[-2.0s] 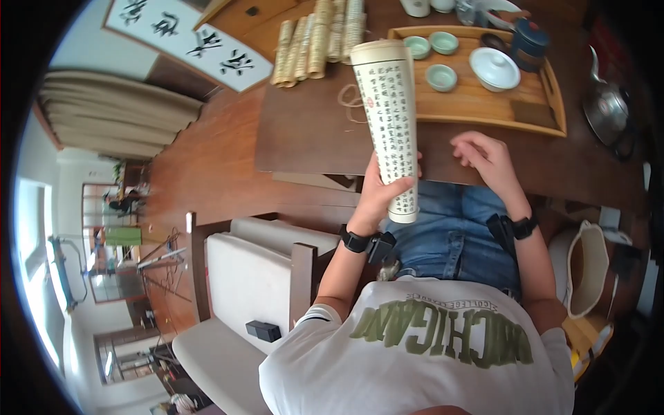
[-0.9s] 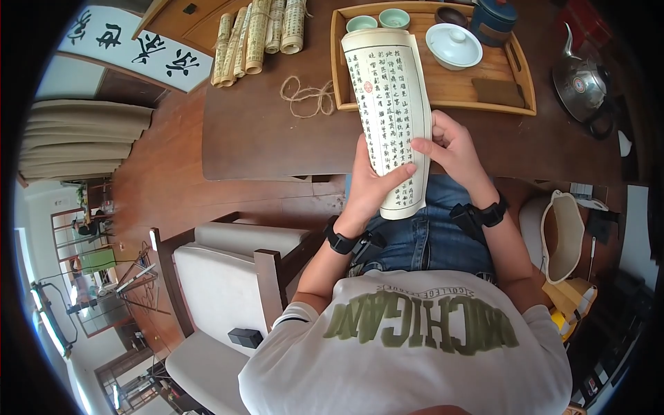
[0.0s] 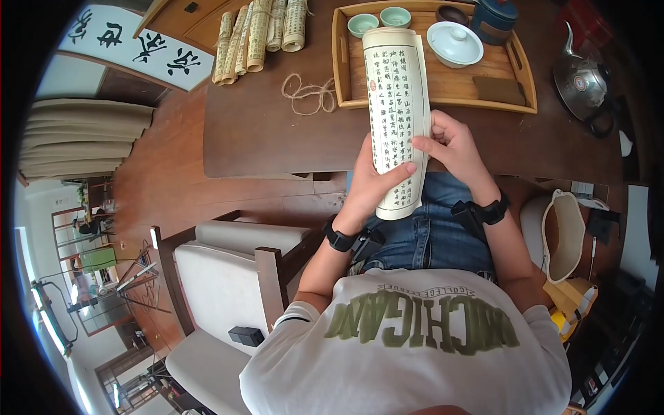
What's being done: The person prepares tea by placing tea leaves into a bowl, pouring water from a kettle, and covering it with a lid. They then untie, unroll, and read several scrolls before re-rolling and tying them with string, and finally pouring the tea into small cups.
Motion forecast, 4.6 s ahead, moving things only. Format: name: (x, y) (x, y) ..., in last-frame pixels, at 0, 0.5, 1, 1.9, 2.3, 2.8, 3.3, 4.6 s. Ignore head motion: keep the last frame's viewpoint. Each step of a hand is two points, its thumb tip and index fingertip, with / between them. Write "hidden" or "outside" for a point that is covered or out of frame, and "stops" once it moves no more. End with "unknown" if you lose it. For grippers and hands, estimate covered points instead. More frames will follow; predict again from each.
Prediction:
cream calligraphy paper scroll: (398, 124) (402, 129) (403, 153) (410, 225) (421, 121) (412, 117) (421, 118) (427, 121)
left hand: (414, 165)/(394, 129) (416, 183)/(401, 134) (427, 218)/(435, 170) (425, 186)/(428, 152) (422, 169)/(424, 120) (418, 183)/(422, 131) (424, 185)/(421, 118) (426, 174)/(419, 113)
right hand: (413, 140)/(410, 129) (417, 142)/(423, 98) (383, 176)/(391, 122) (367, 232)/(353, 161) (381, 174)/(365, 116) (376, 178)/(360, 129) (378, 174)/(380, 147) (385, 180)/(365, 130)

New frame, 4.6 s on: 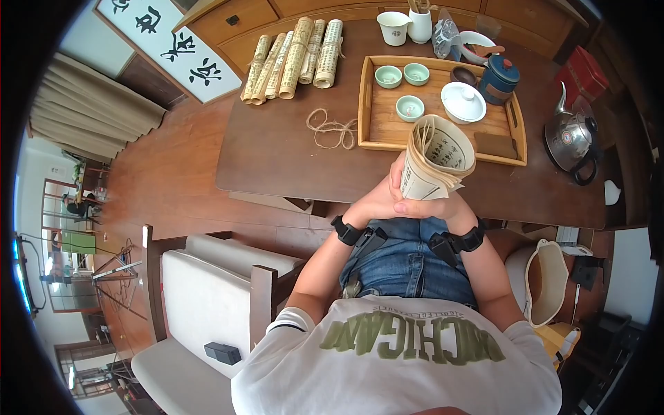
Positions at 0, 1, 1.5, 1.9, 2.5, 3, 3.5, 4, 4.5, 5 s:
cream calligraphy paper scroll: (435, 166) (435, 165) (436, 166) (437, 161) (442, 156) (427, 155) (410, 172) (380, 175) (378, 167) (440, 133)
piece of jute twine: (332, 130) (332, 130) (332, 130) (332, 130) (332, 130) (331, 136) (349, 147) (362, 175) (375, 203) (375, 182)
left hand: (429, 211)/(427, 159) (428, 212)/(427, 159) (429, 211)/(427, 159) (422, 217)/(425, 176) (334, 152)/(331, 146) (321, 142)/(311, 140) (344, 161)/(342, 160) (356, 201)/(360, 189) (367, 202)/(364, 197) (329, 198)/(326, 202)
right hand: (397, 209)/(384, 167) (394, 204)/(399, 180) (398, 208)/(384, 162) (395, 203)/(401, 180) (395, 197)/(400, 172) (389, 196)/(395, 179) (387, 208)/(383, 175) (382, 216)/(378, 181) (388, 213)/(382, 180) (420, 180)/(421, 157)

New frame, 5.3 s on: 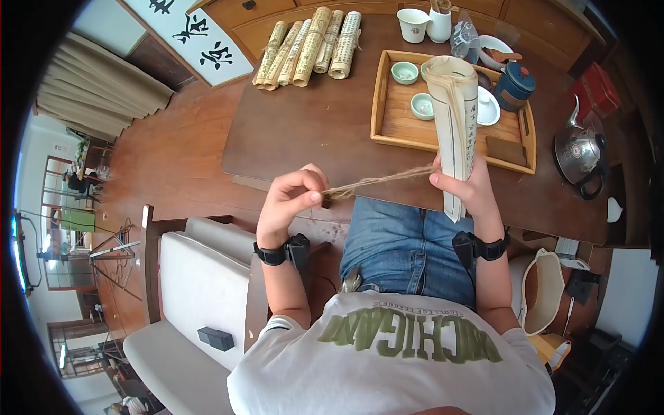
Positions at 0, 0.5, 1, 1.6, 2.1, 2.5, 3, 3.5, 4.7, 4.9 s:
cream calligraphy paper scroll: (454, 135) (476, 130) (392, 152) (346, 148) (363, 171) (368, 217) (316, 168) (379, 182) (406, 255) (411, 267)
piece of jute twine: (380, 179) (384, 169) (383, 171) (383, 173) (386, 179) (387, 226) (375, 174) (386, 199) (417, 207) (435, 222)
left hand: (323, 194)/(318, 200) (315, 162)/(320, 163) (388, 177)/(394, 170) (365, 160)/(345, 157) (370, 194)/(347, 171) (365, 222)/(368, 207) (349, 196)/(336, 171) (383, 183)/(379, 176) (408, 212)/(402, 217) (412, 236)/(404, 232)
right hand: (431, 180)/(435, 162) (449, 169)/(444, 136) (390, 199)/(387, 155) (391, 190)/(402, 184) (391, 191)/(397, 188) (410, 218)/(421, 209) (422, 193)/(431, 188) (395, 226)/(405, 219) (440, 281)/(422, 240) (448, 301)/(413, 268)

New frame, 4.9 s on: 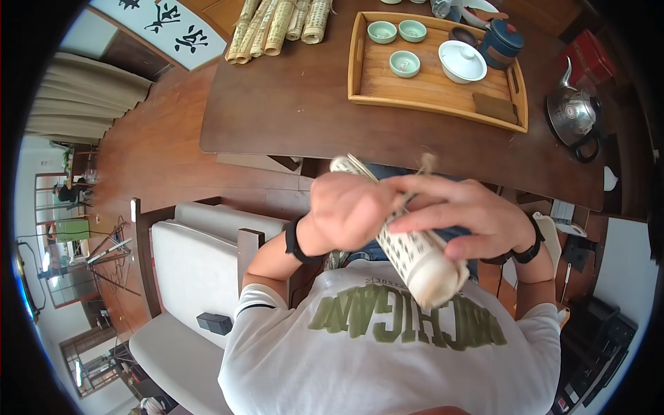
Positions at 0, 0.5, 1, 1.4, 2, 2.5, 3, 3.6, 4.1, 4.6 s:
cream calligraphy paper scroll: (396, 230) (342, 127) (339, 141) stops
piece of jute twine: (418, 176) (365, 102) (348, 102) (346, 87) (352, 104) (339, 130) (340, 129) (339, 136) (340, 123) (335, 139)
left hand: (396, 196)/(385, 192) (344, 109)/(344, 117) (339, 106)/(337, 111) (340, 93)/(333, 91) (339, 99)/(351, 90) (336, 136)/(350, 118) (326, 131)/(317, 135) (323, 134)/(311, 141) (343, 126)/(337, 120) (341, 147)/(337, 131)
right hand: (440, 267)/(398, 231) (365, 175)/(353, 150) (347, 129)/(342, 129) (345, 128)/(340, 127) (345, 138)/(341, 141) (350, 134)/(345, 129) (366, 129)/(363, 123) (347, 130)/(351, 134) (342, 136)/(339, 135) (344, 135)/(341, 137)

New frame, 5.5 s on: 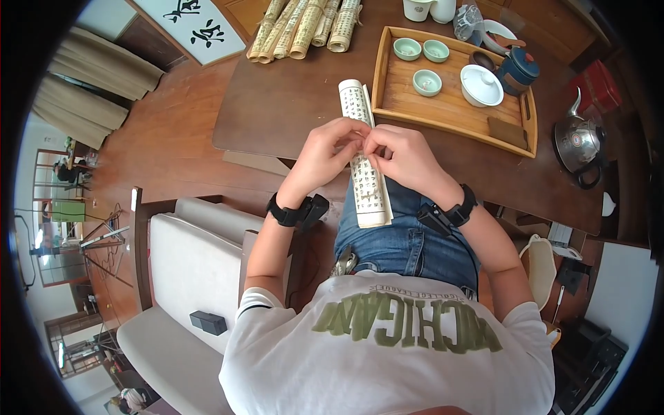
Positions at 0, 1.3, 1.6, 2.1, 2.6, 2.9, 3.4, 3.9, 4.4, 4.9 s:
cream calligraphy paper scroll: (364, 154) (363, 153) (356, 149) (360, 147) (308, 11) outside (345, 2) stops
piece of jute twine: (362, 154) (361, 154) (355, 150) (363, 149) (309, 10) outside outside (343, 2) stops
left hand: (356, 142)/(365, 131) (341, 144)/(340, 139) (338, 136)/(328, 132) (372, 182)/(349, 159) (322, 50)/(293, 31) (333, 16)/(310, 2) (360, 19)/(358, 15) (367, 29)/(371, 31) (382, 36)/(384, 39) (397, 45)/(395, 38)
right hand: (370, 155)/(373, 152) (378, 161)/(386, 162) (392, 169)/(383, 157) (434, 154)/(421, 146) (446, 150)/(437, 145) (445, 151)/(437, 146) (447, 149)/(440, 144) (544, 149)/(556, 135) (480, 108)/(490, 78) (483, 99)/(502, 76)

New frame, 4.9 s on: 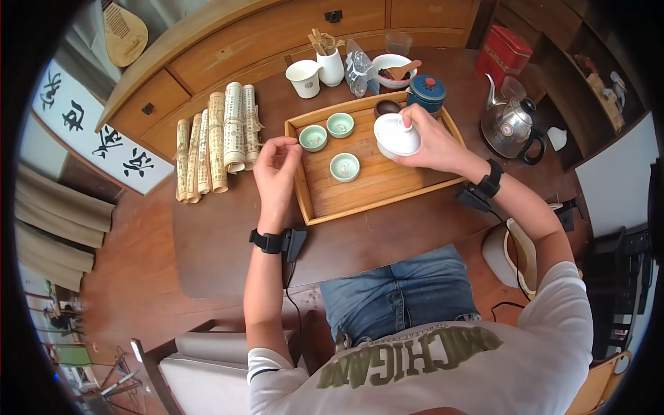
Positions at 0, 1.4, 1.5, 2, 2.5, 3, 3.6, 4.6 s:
white gaiwan tea bowl: (396, 141) (404, 127) (405, 126) (406, 128) (405, 128) (399, 122) (381, 109) (390, 117)
white gaiwan lid: (397, 133) (406, 119) (407, 118) (411, 111) (406, 120) (401, 116) (381, 101) (392, 109)
blue tea canister lid: (427, 87) (427, 87) (427, 87) (427, 87) (427, 87) (426, 86) (409, 144) (395, 167)
left hand: (300, 149)/(296, 142) (421, 147)/(376, 80) (420, 147)/(377, 80) (420, 152)/(378, 80) (421, 152)/(383, 83) (415, 147)/(376, 79) (403, 132)/(351, 67) (406, 139)/(364, 73)
right hand: (401, 158)/(410, 125) (414, 122)/(414, 95) (415, 120)/(415, 100) (420, 110)/(418, 93) (413, 121)/(412, 101) (431, 87)/(432, 79) (417, 141)/(414, 133) (418, 145)/(419, 130)

